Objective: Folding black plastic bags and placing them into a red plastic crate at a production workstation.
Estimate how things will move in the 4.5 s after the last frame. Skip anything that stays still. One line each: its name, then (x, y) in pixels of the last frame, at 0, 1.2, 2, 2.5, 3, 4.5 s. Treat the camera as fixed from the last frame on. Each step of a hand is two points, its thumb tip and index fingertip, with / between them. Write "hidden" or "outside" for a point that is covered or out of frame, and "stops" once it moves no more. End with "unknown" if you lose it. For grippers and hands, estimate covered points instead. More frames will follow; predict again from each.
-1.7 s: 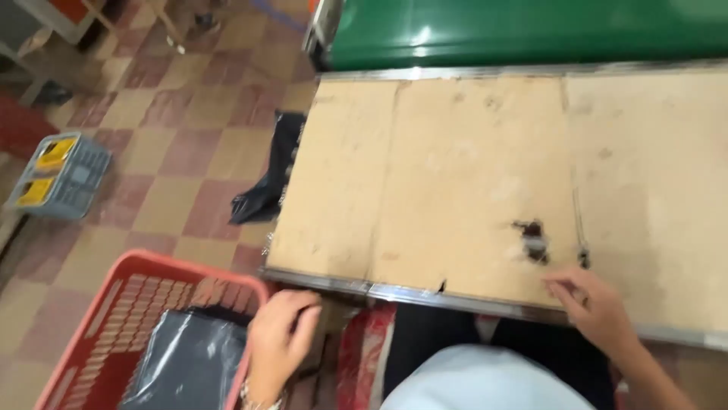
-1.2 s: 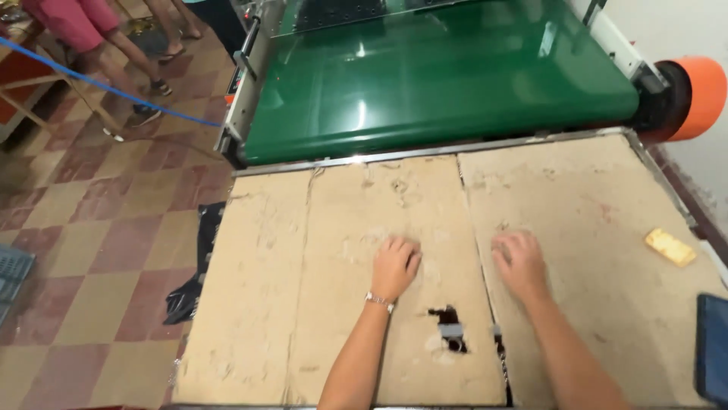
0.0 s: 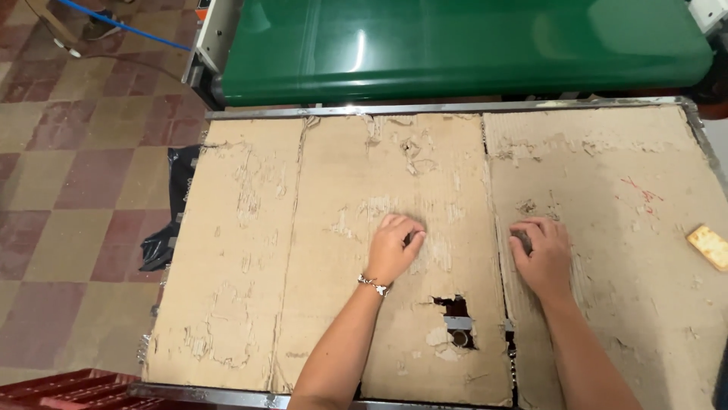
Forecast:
stack of black plastic bags: outside outside (322, 28) hidden outside (223, 271)
stack of black plastic bags: hidden outside (553, 49) (515, 174) stops
left hand: (423, 233)/(423, 233) (351, 107)/(360, 117) (309, 137)/(313, 153) outside outside (236, 287)/(218, 288)
right hand: (514, 236)/(515, 228) (538, 119)/(530, 118) (526, 188)/(523, 195) (398, 320)/(380, 312) outside/(380, 397) (411, 291)/(432, 260)

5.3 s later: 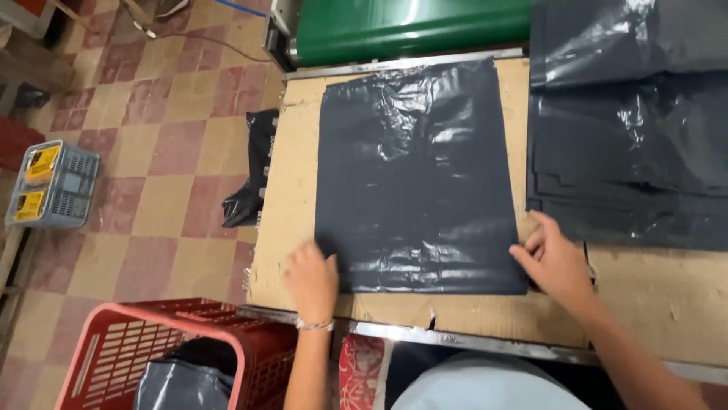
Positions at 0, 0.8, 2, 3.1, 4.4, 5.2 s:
stack of black plastic bags: (415, 182) (418, 196) (424, 241) (448, 248) (395, 234) (395, 234)
stack of black plastic bags: (631, 114) (631, 114) (631, 114) (631, 114) (692, 107) outside
left hand: (340, 256)/(320, 246) (383, 149)/(400, 168) (384, 254)/(358, 216) (384, 230)/(367, 232) (668, 167)/(666, 176) (570, 205)/(584, 197)
right hand: (512, 246)/(530, 212) (460, 111)/(466, 100) (444, 217)/(467, 174) (488, 276)/(472, 283) outside outside

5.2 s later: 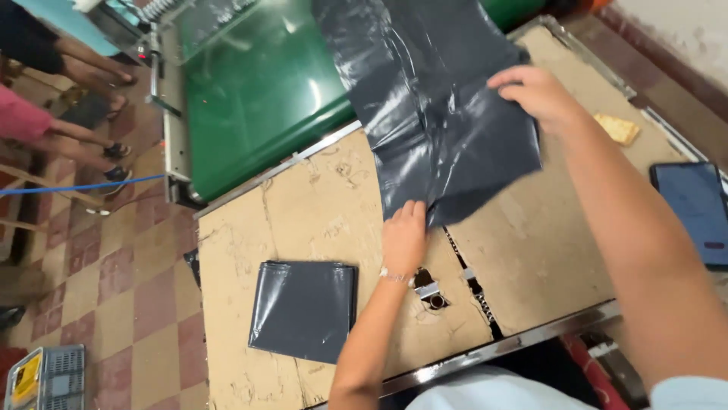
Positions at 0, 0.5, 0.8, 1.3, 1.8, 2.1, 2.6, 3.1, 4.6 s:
stack of black plastic bags: (438, 97) (471, 277) (464, 271) (441, 161) (442, 184) (442, 205) (450, 211) (446, 199) (466, 251)
left hand: (417, 226)/(420, 216) outside (393, 318)/(422, 313) (372, 245)/(382, 243) (394, 277)/(391, 285) (403, 294)/(370, 283) (460, 209)/(443, 187) (443, 204)/(444, 189) (392, 339)/(400, 324)
right hand: (510, 95)/(489, 86) (641, 307)/(615, 294) (618, 275)/(616, 280) (487, 110)/(499, 117) (565, 231)/(577, 211) (559, 239)/(573, 211) (472, 135)/(499, 114) (463, 128)/(477, 118) (580, 257)/(567, 257)

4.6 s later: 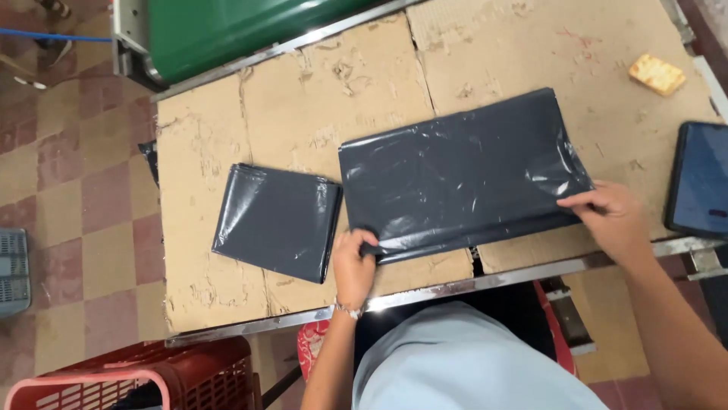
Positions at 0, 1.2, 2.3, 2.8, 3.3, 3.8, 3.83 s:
stack of black plastic bags: (461, 177) (537, 179) (272, 218) (274, 211) (290, 214) outside outside
left hand: (364, 257)/(374, 243) (486, 147)/(458, 121) (230, 192)/(212, 198) (260, 199)/(222, 187) (248, 179)/(242, 168) outside outside
right hand: (573, 200)/(561, 199) (562, 218)/(541, 218) (307, 226)/(309, 196) (302, 289)/(266, 274) (314, 203)/(298, 164) outside outside

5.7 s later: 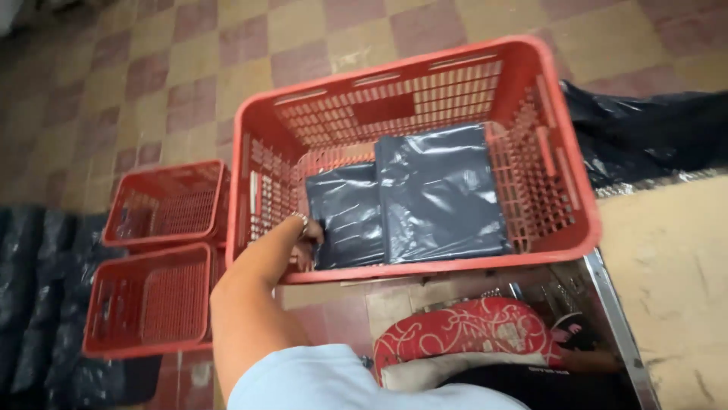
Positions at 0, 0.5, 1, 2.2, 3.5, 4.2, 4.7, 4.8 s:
right hand: (689, 400)/(692, 382) outside outside outside outside outside outside outside

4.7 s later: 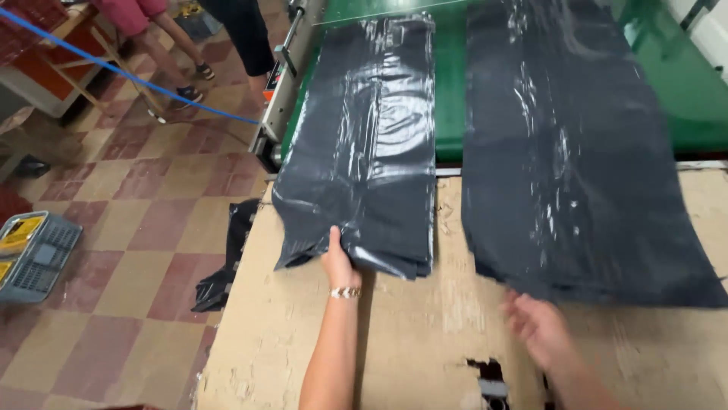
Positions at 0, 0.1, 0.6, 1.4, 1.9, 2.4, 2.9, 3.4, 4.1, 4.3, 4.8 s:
stack of black plastic bags: (366, 142) (363, 169) (341, 361) (379, 264) (380, 277) (384, 305) (386, 302) (389, 331) (384, 348) (384, 360) (384, 359)
stack of black plastic bags: (569, 154) (552, 206) stops
left hand: (335, 226)/(343, 228) (325, 257)/(332, 255) outside (295, 331)/(267, 328) (290, 366)/(284, 376) (303, 369)/(284, 359) (398, 304)/(387, 277) (280, 271)/(322, 269) (288, 311)/(269, 297) (374, 314)/(361, 287) outside/(305, 388)
right hand: (514, 297)/(508, 293) (482, 325)/(481, 305) outside (439, 254)/(445, 246) (463, 355)/(482, 322) (477, 351)/(495, 304) (422, 216)/(432, 186) (440, 289)/(430, 280) (454, 401)/(443, 352) (359, 328)/(370, 315) (406, 349)/(415, 304)

